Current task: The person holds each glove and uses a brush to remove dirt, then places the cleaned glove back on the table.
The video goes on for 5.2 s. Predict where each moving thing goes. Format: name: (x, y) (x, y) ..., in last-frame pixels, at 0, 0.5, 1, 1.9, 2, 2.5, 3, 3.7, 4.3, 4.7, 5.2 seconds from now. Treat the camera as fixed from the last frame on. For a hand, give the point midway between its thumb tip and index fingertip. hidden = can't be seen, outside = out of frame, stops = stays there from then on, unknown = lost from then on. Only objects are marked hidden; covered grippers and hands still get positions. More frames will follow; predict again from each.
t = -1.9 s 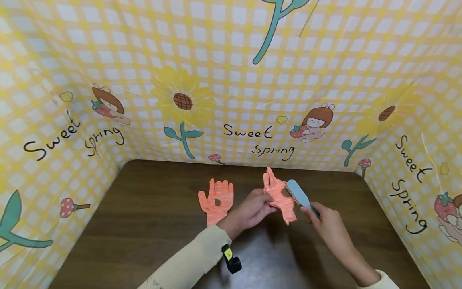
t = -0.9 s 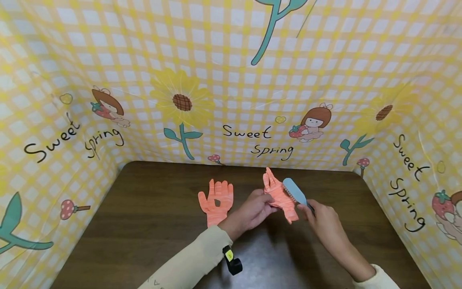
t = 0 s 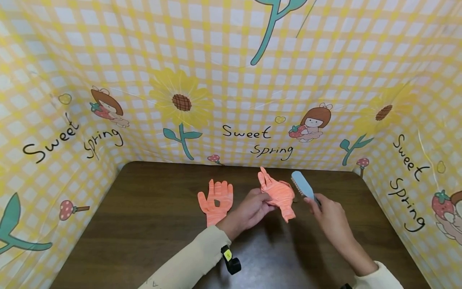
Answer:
light blue brush: (305, 189) (288, 195) (293, 193) (284, 197) (285, 197) (295, 195) (290, 193) (299, 190) (284, 197) (289, 197) (299, 191)
right hand: (297, 201) (284, 204) (291, 202) (283, 207) (282, 207) (290, 203) (286, 201) (294, 199) (281, 207) (285, 206) (293, 201)

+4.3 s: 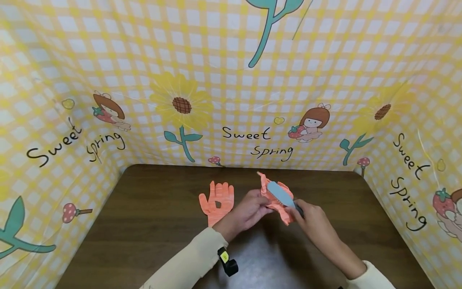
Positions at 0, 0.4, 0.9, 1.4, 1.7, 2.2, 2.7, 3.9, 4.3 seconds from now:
light blue brush: (284, 197) (289, 197) (299, 191) (282, 198) (287, 196) (303, 190) (282, 196) (282, 198) (288, 196)
right hand: (281, 207) (285, 206) (294, 201) (278, 207) (283, 205) (296, 199) (280, 207) (280, 207) (284, 204)

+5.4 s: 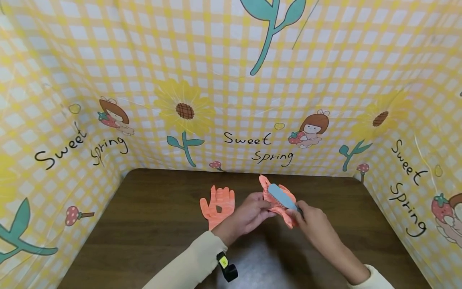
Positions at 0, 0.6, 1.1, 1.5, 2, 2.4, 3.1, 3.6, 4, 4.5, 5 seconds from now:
orange knit glove: (279, 202) (278, 205) (275, 202) (278, 205) (278, 207) (278, 206) (275, 207) (273, 200) (266, 198) (260, 202) (257, 202)
light blue brush: (286, 200) (291, 199) (299, 196) (287, 202) (292, 201) (296, 197) (289, 201) (301, 197) (301, 202) (300, 206) (300, 208)
left hand: (268, 196) (267, 198) (264, 198) (267, 199) (267, 199) (267, 200) (266, 200) (257, 196) (251, 192) (246, 192) (225, 192)
right hand: (283, 210) (289, 207) (292, 206) (284, 211) (289, 209) (290, 206) (285, 208) (295, 206) (296, 210) (296, 214) (296, 217)

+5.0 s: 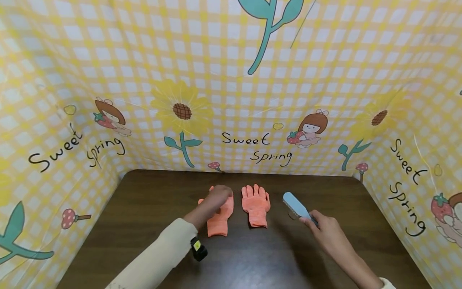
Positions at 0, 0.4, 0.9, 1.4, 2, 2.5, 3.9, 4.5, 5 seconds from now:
orange knit glove: (219, 215) (219, 215) (222, 207) (223, 207) (218, 180) (224, 184) (279, 199) stops
light blue brush: (300, 209) (300, 211) (303, 213) (300, 215) (305, 216) (303, 215) (291, 197) (295, 200) (300, 199)
left hand: (224, 193) (197, 202) (206, 205) (210, 206) (209, 179) (214, 176) (263, 190) (263, 192) (266, 195)
right hand: (295, 217) (296, 220) (298, 222) (296, 224) (300, 226) (298, 225) (287, 207) (291, 209) (294, 210)

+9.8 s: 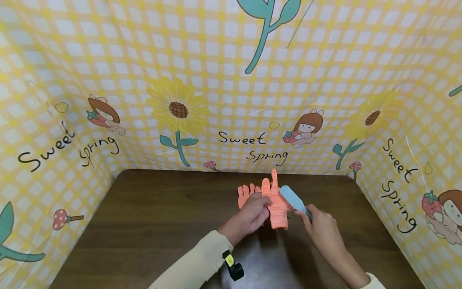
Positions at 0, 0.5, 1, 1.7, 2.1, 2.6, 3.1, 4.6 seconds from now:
light blue brush: (296, 202) (299, 201) (302, 201) (287, 203) (291, 201) (293, 202) (301, 197) (284, 201)
right hand: (291, 212) (295, 210) (297, 211) (284, 214) (284, 210) (288, 211) (295, 205) (280, 210)

